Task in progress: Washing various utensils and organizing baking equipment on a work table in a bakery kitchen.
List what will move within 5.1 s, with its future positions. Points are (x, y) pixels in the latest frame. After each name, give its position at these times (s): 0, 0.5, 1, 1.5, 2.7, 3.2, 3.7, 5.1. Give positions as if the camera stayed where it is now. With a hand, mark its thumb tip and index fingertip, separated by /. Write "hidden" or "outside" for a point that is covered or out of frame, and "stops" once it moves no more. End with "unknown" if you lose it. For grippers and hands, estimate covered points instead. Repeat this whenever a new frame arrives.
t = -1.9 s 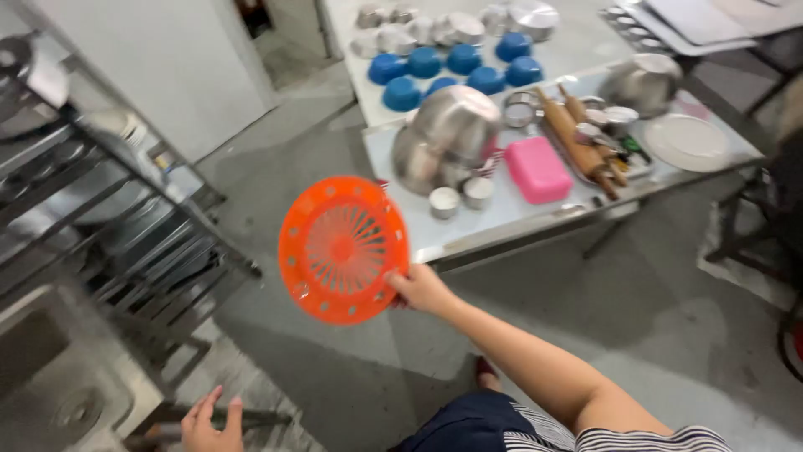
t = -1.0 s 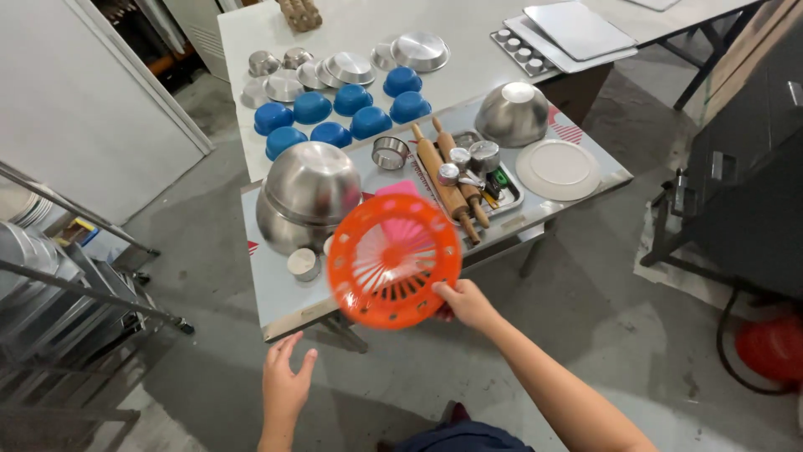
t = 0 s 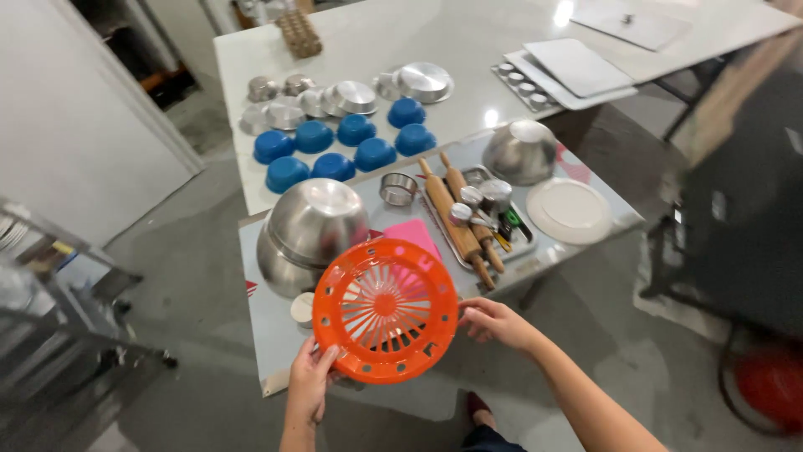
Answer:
orange plastic plate holder: (385, 310) (471, 157) (526, 95) (517, 123) (403, 255) (371, 281) hidden hidden
left hand: (333, 346)/(329, 330) (356, 312)/(352, 302) (313, 382)/(308, 374) (338, 354)/(335, 347) outside outside outside outside
right hand: (468, 309)/(457, 308) (523, 179)/(517, 174) (545, 110)/(541, 102) (532, 139)/(526, 131) (415, 307)/(399, 278) (349, 332)/(341, 312) (184, 414)/(168, 409) unknown

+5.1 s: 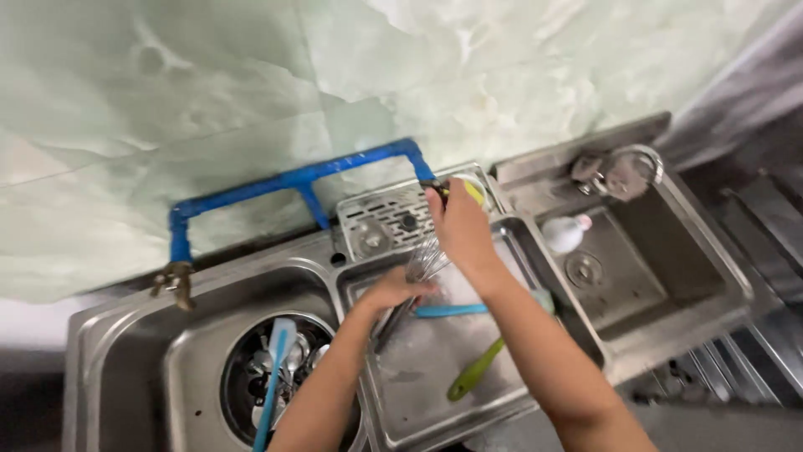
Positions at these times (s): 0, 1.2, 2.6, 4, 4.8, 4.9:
bunch of wire whisks: (412, 286) (440, 287) (448, 263) (242, 302) (267, 352) (245, 361)
green silicone spatula: (481, 364) (481, 364) (481, 364) (481, 364) (481, 364) (502, 341)
left hand: (434, 291)/(429, 291) (458, 268)/(462, 283) (459, 224)/(462, 230) (303, 306)/(283, 266) (316, 353)/(294, 319) (301, 358)/(281, 321)
right hand: (428, 190)/(442, 179) (454, 192)/(428, 189) (441, 187)/(435, 164) (456, 226)/(472, 212) (418, 324)/(409, 296) (468, 313)/(474, 282)

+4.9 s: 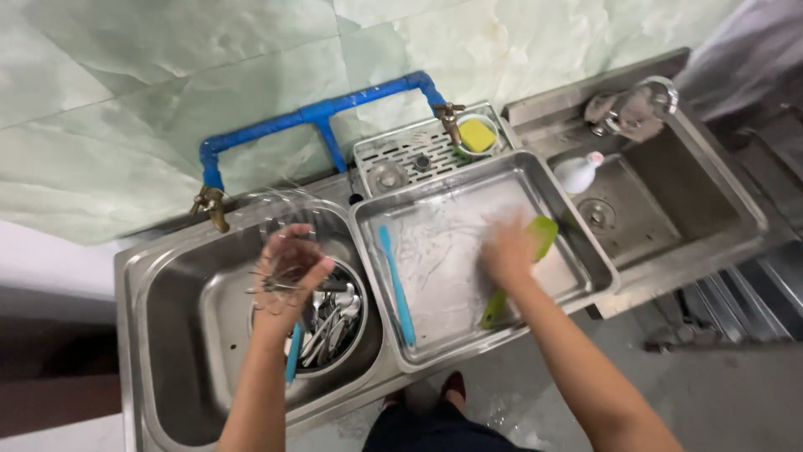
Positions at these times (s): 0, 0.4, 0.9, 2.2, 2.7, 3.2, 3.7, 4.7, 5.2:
bunch of wire whisks: (289, 251) (278, 243) (241, 253) (457, 103) (438, 78) (443, 96) (480, 95) (283, 309) (250, 330)
blue silicone spatula: (395, 281) (395, 281) (400, 302) (463, 224) (469, 223) (470, 217) (458, 201) (340, 332) (318, 321)
green silicone spatula: (518, 267) (446, 258) (383, 258) (454, 210) (454, 197) (469, 225) (448, 197) (342, 350) (335, 330)
left hand: (334, 265)/(315, 233) (318, 261)/(300, 233) (281, 269)/(264, 238) (447, 124)/(445, 106) (445, 97)/(444, 108) (456, 101)/(446, 94) (457, 105)/(459, 99) (288, 336)/(277, 328) (270, 319)/(269, 325)
right hand: (485, 246)/(490, 217) (433, 249)/(430, 217) (386, 275)/(383, 232) (451, 199)/(450, 204) (449, 183)/(452, 193) (431, 186)/(450, 162) (443, 170)/(441, 172) (324, 293)/(324, 292) (335, 309)/(341, 301)

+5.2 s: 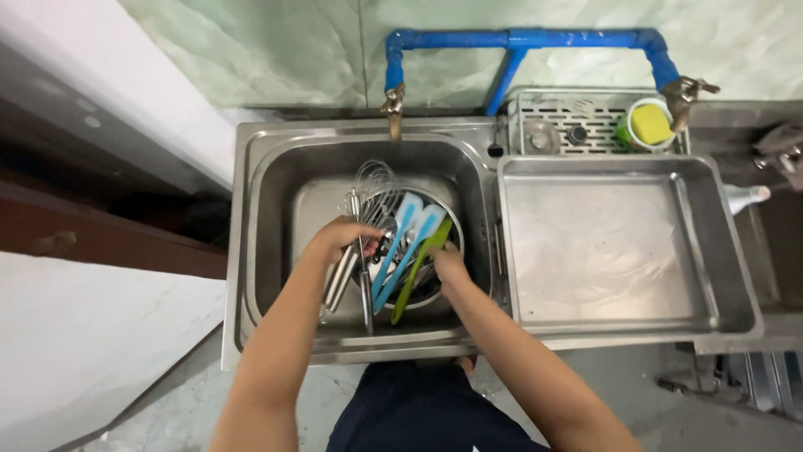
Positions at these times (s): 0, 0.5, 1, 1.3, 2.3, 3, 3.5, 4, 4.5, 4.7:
bunch of wire whisks: (359, 239) (351, 238) (346, 227) (358, 242) (347, 211) (364, 215) (381, 218) (385, 216) (387, 214) (382, 205)
blue silicone spatula: (408, 257) (408, 257) (399, 245) (407, 241) hidden hidden hidden hidden hidden hidden
blue silicone spatula: (395, 245) (395, 245) (391, 228) (396, 233) hidden hidden hidden hidden hidden hidden
steel bowl of cutlery: (404, 249) (397, 245) (388, 240) (387, 236) (287, 205) (300, 210) (311, 214) (316, 214) (306, 209) (298, 207)
left hand: (382, 236)/(377, 240) (360, 235)/(343, 234) (354, 225)/(334, 220) (373, 250)/(356, 243) (366, 254)/(346, 240) (371, 265)/(351, 247) (380, 273)/(360, 251) (388, 274)/(365, 251) (383, 271)/(363, 238) (377, 268)/(357, 237)
right hand: (429, 247)/(432, 240) (437, 258)/(443, 255) (429, 238)/(426, 256) (419, 220)/(440, 236) (331, 228)/(314, 235) (322, 250)/(311, 245) (336, 243)/(324, 237) (346, 245)/(334, 239) (327, 260)/(321, 242) (327, 265)/(321, 248)

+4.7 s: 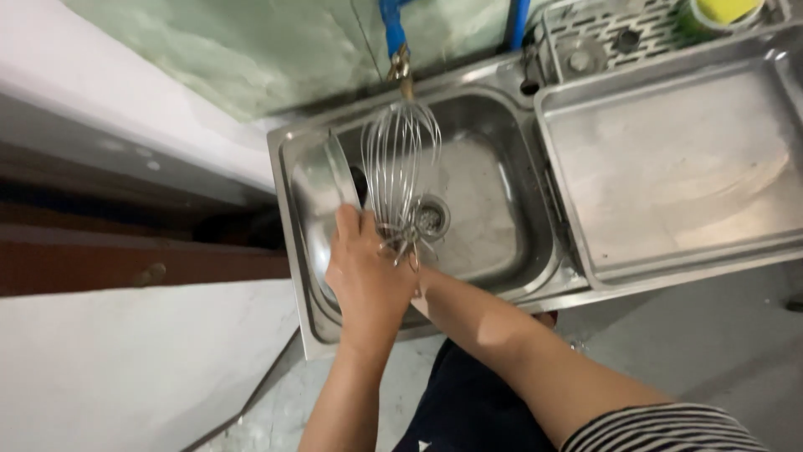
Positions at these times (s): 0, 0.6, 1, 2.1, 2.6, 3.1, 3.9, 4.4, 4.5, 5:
bunch of wire whisks: (399, 188) (316, 224) (322, 263) hidden outside outside outside outside outside outside
blue silicone spatula: hidden (376, 308) (413, 226) (700, 374) outside outside outside outside outside outside
green silicone spatula: hidden (389, 304) (439, 225) (656, 371) outside outside outside outside outside outside
blue silicone spatula: hidden (370, 311) (398, 228) (695, 340) outside outside outside outside outside outside
steel bowl of cutlery: (326, 207) (309, 230) (379, 226) (715, 394) outside outside outside outside outside outside
left hand: (409, 254)/(380, 227) (359, 252)/(327, 246) (348, 256)/(340, 255) unknown
right hand: (371, 255)/(363, 240) (364, 197)/(371, 194) (442, 181)/(469, 169) (674, 413)/(694, 404) outside outside outside outside outside outside

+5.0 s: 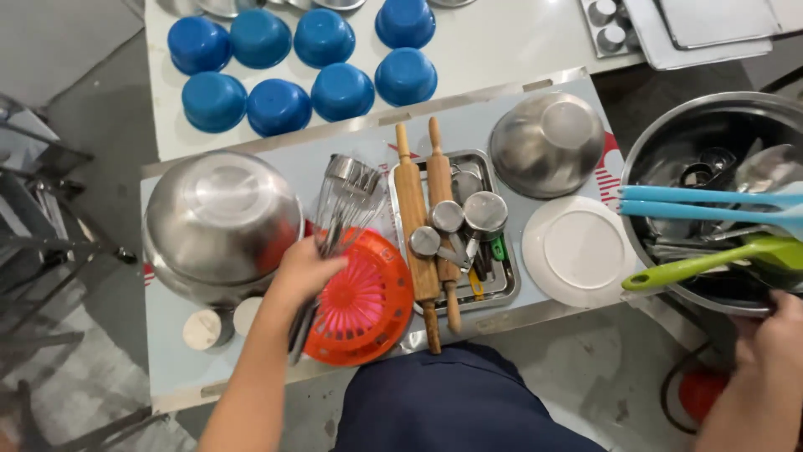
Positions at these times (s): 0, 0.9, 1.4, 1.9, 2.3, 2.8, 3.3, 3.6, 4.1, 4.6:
bunch of wire whisks: (329, 251) (573, 142) (559, 106) (528, 39) (503, 36) (511, 49) (504, 115) (518, 245) (543, 269) (529, 257)
blue silicone spatula: (715, 213) (782, 200) (757, 191) (733, 188) (728, 185) (642, 153) (559, 122) stops
green silicone spatula: (718, 261) (777, 240) (758, 231) (736, 226) (730, 223) (657, 183) (585, 142) stops
blue silicone spatula: (713, 196) (775, 183) (746, 177) (724, 172) (720, 169) (632, 141) (546, 116) stops
steel bowl of cutlery: (728, 203) (785, 192) (756, 186) (735, 180) (731, 176) (642, 143) (563, 115) stops
small steel mixing bowl: (547, 143) (558, 147) (541, 113) (512, 72) (498, 41) (493, 36) stops
white plate: (581, 251) (581, 251) (581, 251) (581, 251) (581, 251) (581, 251) (581, 251) (581, 251) (573, 259) (647, 260)
left hand: (345, 261)/(342, 250) (573, 158)/(562, 121) (567, 113)/(545, 91) (538, 58)/(513, 43) (504, 29)/(499, 21) (537, 52)/(516, 36) (537, 113)/(518, 101) (555, 224)/(533, 202) (553, 276)/(544, 253) (542, 278)/(528, 247)
right hand: (768, 287)/(765, 268) outside outside (781, 234)/(791, 220) (777, 236)/(785, 224) (695, 183)/(698, 168) (622, 153)/(617, 150) (620, 247)/(634, 228) (615, 257)/(614, 253) (673, 260)/(659, 242)

